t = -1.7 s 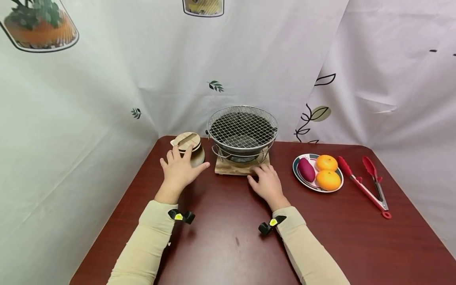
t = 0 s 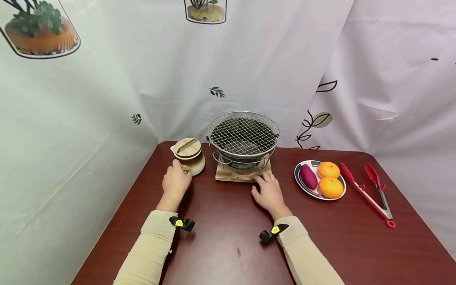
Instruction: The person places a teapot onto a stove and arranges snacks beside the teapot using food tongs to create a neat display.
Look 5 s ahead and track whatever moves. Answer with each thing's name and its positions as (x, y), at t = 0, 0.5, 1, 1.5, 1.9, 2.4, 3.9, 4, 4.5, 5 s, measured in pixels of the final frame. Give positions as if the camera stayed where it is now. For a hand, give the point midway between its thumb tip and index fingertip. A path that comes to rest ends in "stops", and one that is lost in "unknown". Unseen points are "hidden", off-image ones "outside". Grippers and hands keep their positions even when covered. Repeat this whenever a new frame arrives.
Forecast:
ceramic teapot with wooden lid: (190, 157) (189, 156) (189, 157) (189, 157) (188, 154) (187, 150) (184, 136) (184, 135) (184, 132) (185, 129)
left hand: (179, 170) (178, 170) (179, 171) (178, 170) (177, 167) (175, 163) (170, 148) (170, 147) (170, 144) (170, 141)

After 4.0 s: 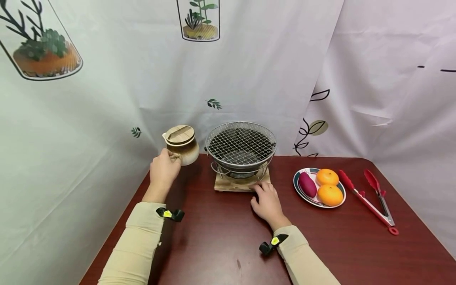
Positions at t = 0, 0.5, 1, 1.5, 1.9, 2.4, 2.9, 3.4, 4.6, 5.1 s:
ceramic teapot with wooden lid: (182, 145) (182, 142) (182, 139) (182, 133) (183, 132) (186, 127) (189, 125) (192, 121) (211, 113) (217, 111)
left hand: (169, 158) (169, 155) (168, 151) (168, 145) (169, 143) (172, 138) (174, 135) (178, 131) (196, 123) (203, 120)

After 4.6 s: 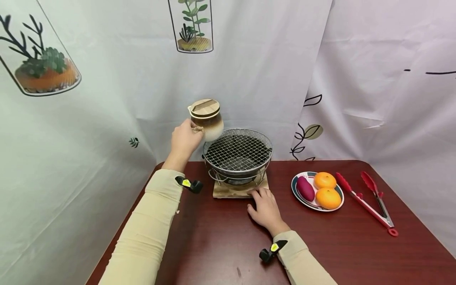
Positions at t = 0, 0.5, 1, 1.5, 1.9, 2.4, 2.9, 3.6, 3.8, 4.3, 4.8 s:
ceramic teapot with wooden lid: (207, 120) (213, 119) (219, 119) (223, 118) (228, 121) (232, 124) stops
left hand: (193, 130) (200, 128) (206, 128) (210, 127) (212, 129) (215, 131) (217, 131) (214, 129) (213, 128) (212, 127) (212, 121)

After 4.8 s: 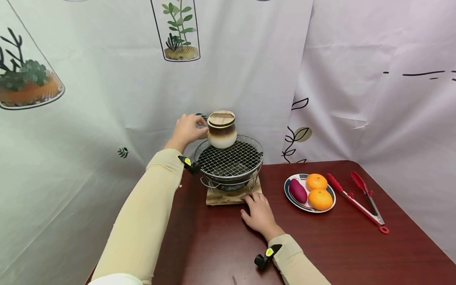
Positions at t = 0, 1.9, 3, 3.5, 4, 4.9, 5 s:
left hand: (202, 127) (190, 159) (209, 193) (217, 200) (222, 203) (225, 206) (225, 206)

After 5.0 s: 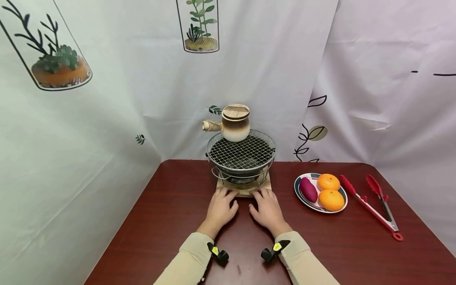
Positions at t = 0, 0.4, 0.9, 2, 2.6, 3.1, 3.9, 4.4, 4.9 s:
right hand: (248, 201) (248, 201) (253, 197) (296, 185) (326, 182) (349, 183) (375, 192) (378, 199) (375, 204)

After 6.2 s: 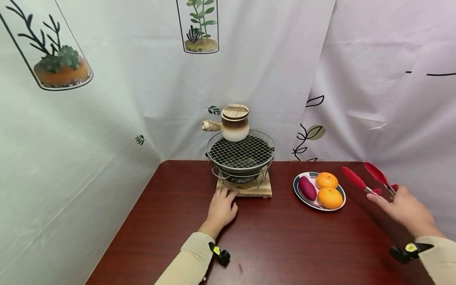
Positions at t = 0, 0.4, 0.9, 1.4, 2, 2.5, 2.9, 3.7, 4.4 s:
red and steel food tongs: (381, 191) (381, 194) (379, 199) (371, 206) (364, 208) (358, 209) (357, 209) (356, 198) (356, 181)
orange: (330, 199) (330, 199) (330, 199) (330, 199) (330, 199) (328, 199) (327, 199) (326, 187) (324, 170)
right hand: (389, 197) (390, 200) (388, 204) (379, 212) (371, 214) (362, 216) (361, 216) (358, 203) (360, 184)

